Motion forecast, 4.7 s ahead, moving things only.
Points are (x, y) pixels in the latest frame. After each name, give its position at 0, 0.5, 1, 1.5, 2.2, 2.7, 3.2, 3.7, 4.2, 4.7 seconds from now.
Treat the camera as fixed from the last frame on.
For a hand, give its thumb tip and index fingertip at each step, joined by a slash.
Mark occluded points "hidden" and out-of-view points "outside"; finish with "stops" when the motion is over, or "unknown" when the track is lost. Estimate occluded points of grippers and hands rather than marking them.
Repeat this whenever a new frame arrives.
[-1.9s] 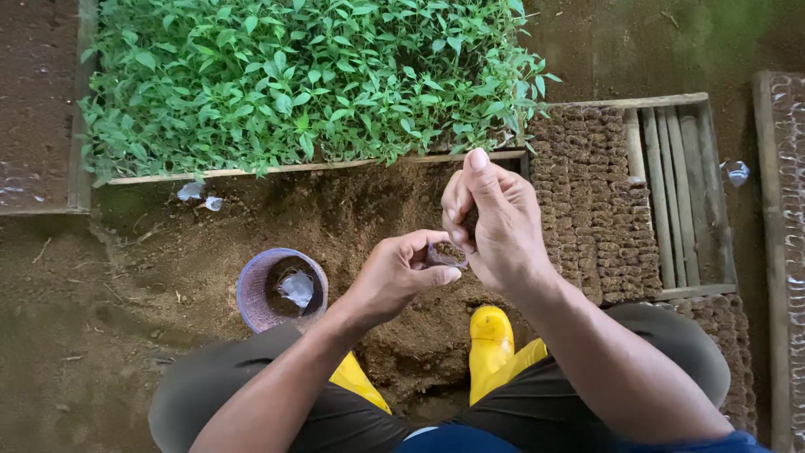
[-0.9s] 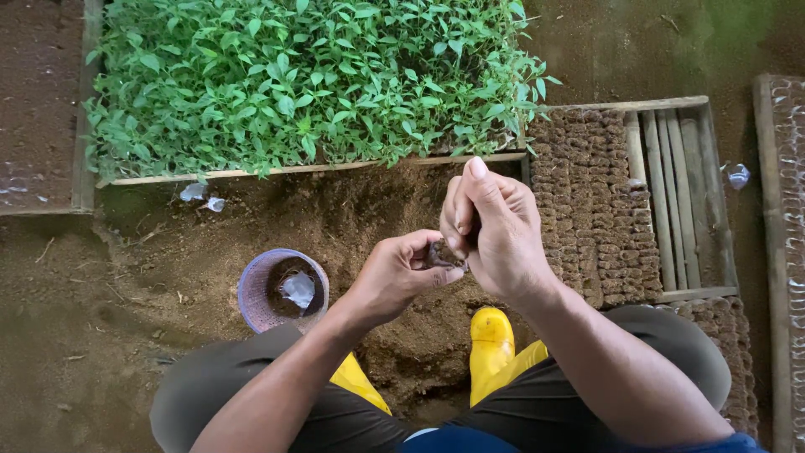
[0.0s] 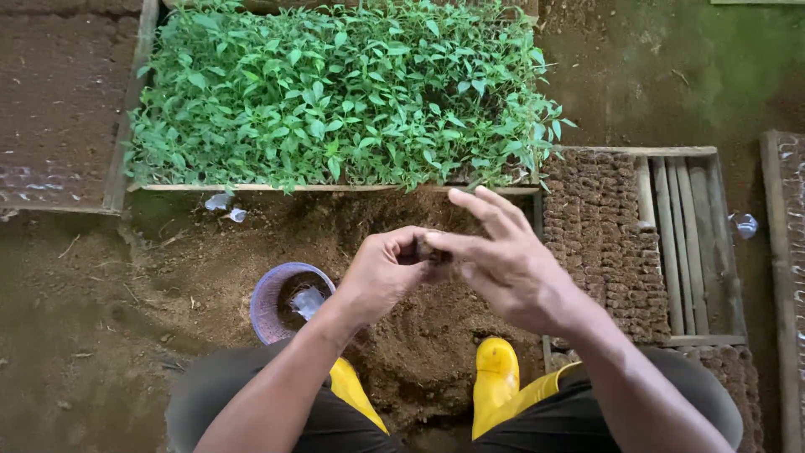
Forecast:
small clear plastic seedling bag: (431, 252) (429, 248) (425, 254) (424, 266) (418, 253) (409, 260) (415, 255) (423, 249) (414, 261) (422, 255)
left hand: (444, 266)/(453, 242) (443, 268)/(447, 241) (442, 271)/(441, 249) (439, 277)/(433, 267) (442, 277)/(438, 245) (433, 276)/(436, 251) (436, 279)/(433, 231) (438, 270)/(435, 232) (431, 272)/(435, 254) (442, 278)/(437, 251)
right hand: (466, 266)/(429, 239) (463, 265)/(434, 238) (486, 254)/(428, 240) (491, 266)/(418, 251) (454, 262)/(438, 238) (468, 272)/(408, 247) (460, 258)/(441, 211) (438, 263)/(439, 241) (464, 279)/(409, 244) (487, 264)/(428, 230)

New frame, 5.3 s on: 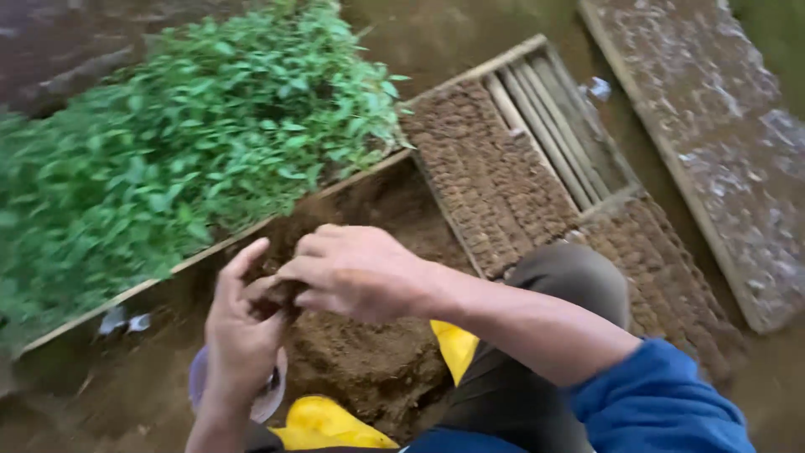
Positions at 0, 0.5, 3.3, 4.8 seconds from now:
small clear plastic seedling bag: (284, 292) (399, 181) hidden hidden
small clear plastic seedling bag: hidden hidden (257, 364) (261, 269)
left hand: (298, 300)/(260, 245) (315, 292)/(270, 232) (243, 363)/(247, 368) (270, 301)/(264, 280)
right hand: (294, 304)/(286, 282) (410, 167)/(396, 170) (470, 219)/(456, 192) (283, 283)/(290, 288)

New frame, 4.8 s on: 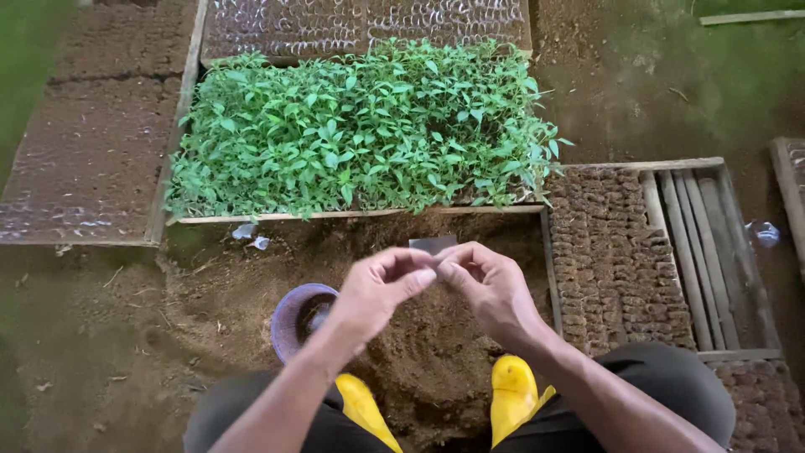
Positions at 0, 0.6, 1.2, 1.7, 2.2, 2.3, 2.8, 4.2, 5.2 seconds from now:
small clear plastic seedling bag: (433, 248) (433, 268) (435, 268) (436, 267) (435, 259) (435, 260) (436, 263) (438, 248) (434, 255)
left hand: (435, 276)/(433, 257) (437, 264)/(439, 262) (432, 249)/(441, 266) (435, 252)/(438, 262) (440, 254)/(440, 255) (441, 255)/(441, 257) (441, 258)/(435, 263) (431, 260)/(431, 250) (434, 269)/(431, 263)
right hand: (439, 267)/(442, 274) (432, 257)/(433, 262) (442, 247)/(436, 269) (443, 250)/(443, 276) (441, 253)/(437, 266) (443, 251)/(437, 265) (446, 248)/(437, 269) (448, 251)/(449, 259) (446, 255)/(448, 265)

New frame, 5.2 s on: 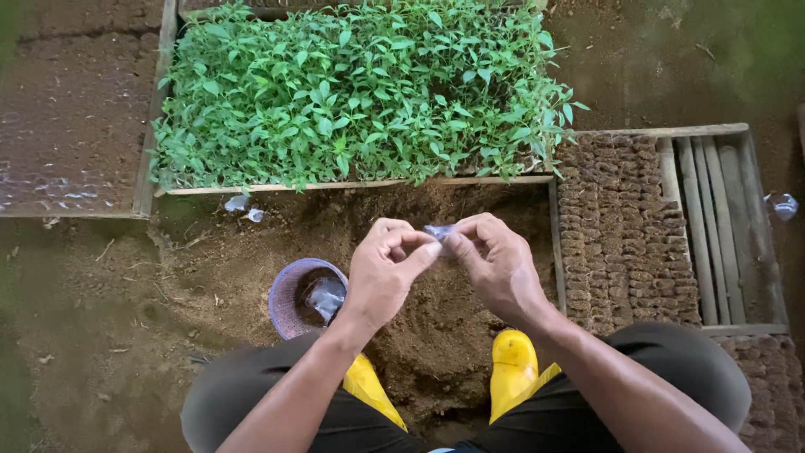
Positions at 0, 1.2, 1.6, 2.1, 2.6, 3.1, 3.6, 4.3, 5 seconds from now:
small clear plastic seedling bag: (438, 235) (393, 216) (359, 200) (367, 199) (415, 237) (467, 270) (464, 265) (457, 260) (426, 241)
left hand: (438, 250)/(434, 243) (395, 240)/(398, 213) (363, 231)/(359, 199) (376, 237)/(370, 197) (420, 267)/(422, 241) (463, 303)/(469, 277) (459, 298)/(463, 272) (458, 293)/(466, 276) (419, 265)/(430, 252)
right hand: (451, 234)/(452, 245) (449, 210)/(451, 200) (421, 248)/(433, 217) (427, 304)/(420, 293) (470, 191)/(459, 212) (486, 182)/(482, 231) (476, 187)/(469, 240) (466, 203)/(460, 254) (424, 256)/(415, 235)

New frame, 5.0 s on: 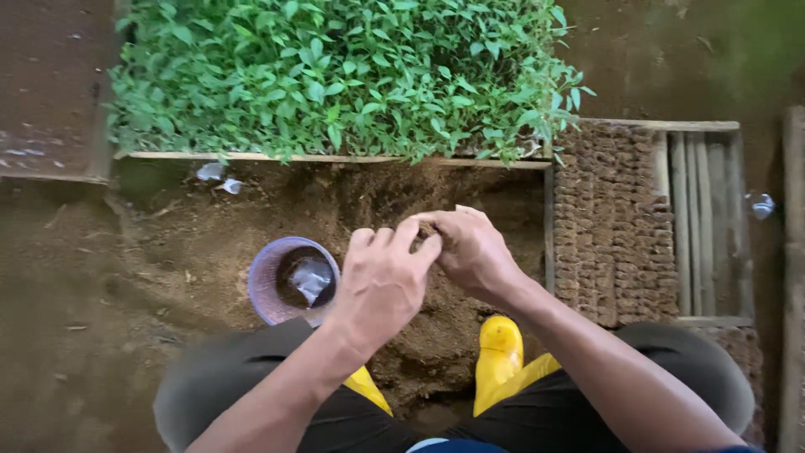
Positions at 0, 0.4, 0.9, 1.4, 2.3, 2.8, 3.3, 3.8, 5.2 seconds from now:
small clear plastic seedling bag: (428, 232) (431, 218) (429, 228) (419, 239) (422, 238) (407, 216) (372, 204) (378, 209) (465, 260)
left hand: (421, 259)/(433, 245) (398, 247)/(402, 205) (453, 247)/(450, 210) (434, 251)/(435, 223) (433, 252)/(442, 226) (415, 242)/(423, 201) (381, 222)/(379, 189) (387, 223)/(390, 195) (478, 280)/(480, 251)
right hand: (422, 247)/(414, 224) (432, 234)/(425, 215) (435, 246)/(430, 221) (489, 234)/(424, 226) (495, 231)/(425, 232) (459, 193)/(439, 172) (386, 268)/(385, 259) (374, 282)/(375, 285) (507, 163)/(494, 227)

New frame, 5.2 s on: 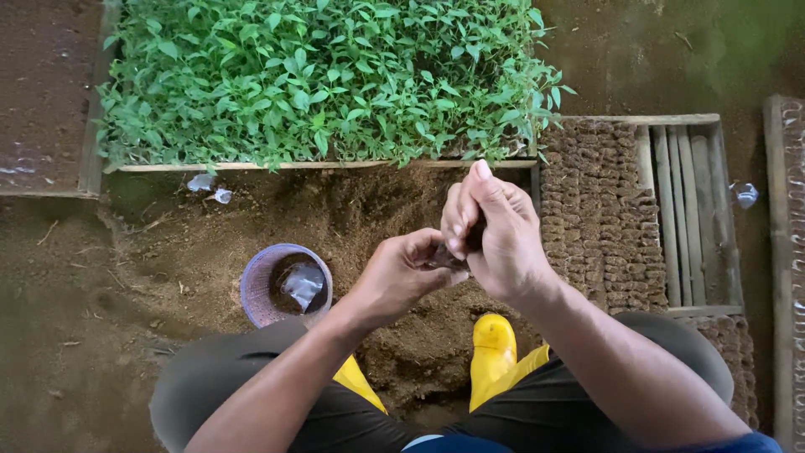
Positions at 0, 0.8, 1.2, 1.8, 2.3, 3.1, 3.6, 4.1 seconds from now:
small clear plastic seedling bag: (449, 257) (413, 238) (403, 240) (405, 232) (406, 240) (396, 233) (425, 243) (556, 189)
left hand: (463, 276)/(463, 247) (429, 250)/(435, 233) (427, 252)/(429, 241) (424, 247)/(429, 230) (423, 249)/(429, 234) (415, 258)/(405, 217) (427, 263)/(411, 184) (443, 242)/(408, 175)
right hand: (481, 160)/(470, 222) (435, 258)/(402, 221) (436, 261)/(399, 230) (443, 261)/(402, 220) (470, 253)/(402, 225) (435, 266)/(420, 204) (453, 245)/(450, 235) (576, 195)/(564, 190)

